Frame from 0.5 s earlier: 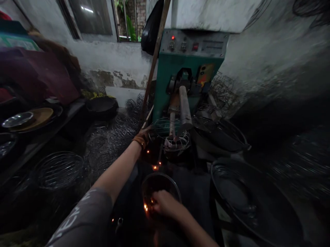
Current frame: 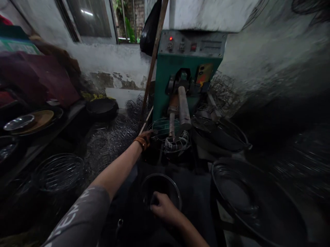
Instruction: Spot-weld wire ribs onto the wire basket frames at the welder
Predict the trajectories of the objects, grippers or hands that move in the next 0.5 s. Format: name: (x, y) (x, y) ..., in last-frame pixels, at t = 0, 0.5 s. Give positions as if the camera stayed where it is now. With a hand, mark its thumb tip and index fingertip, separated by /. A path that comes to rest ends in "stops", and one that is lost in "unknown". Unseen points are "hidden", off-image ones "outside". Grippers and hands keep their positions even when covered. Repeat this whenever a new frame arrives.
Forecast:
small bent wire rib: (152, 200) (150, 227)
right hand: (151, 210)/(148, 204) (151, 240)/(150, 233)

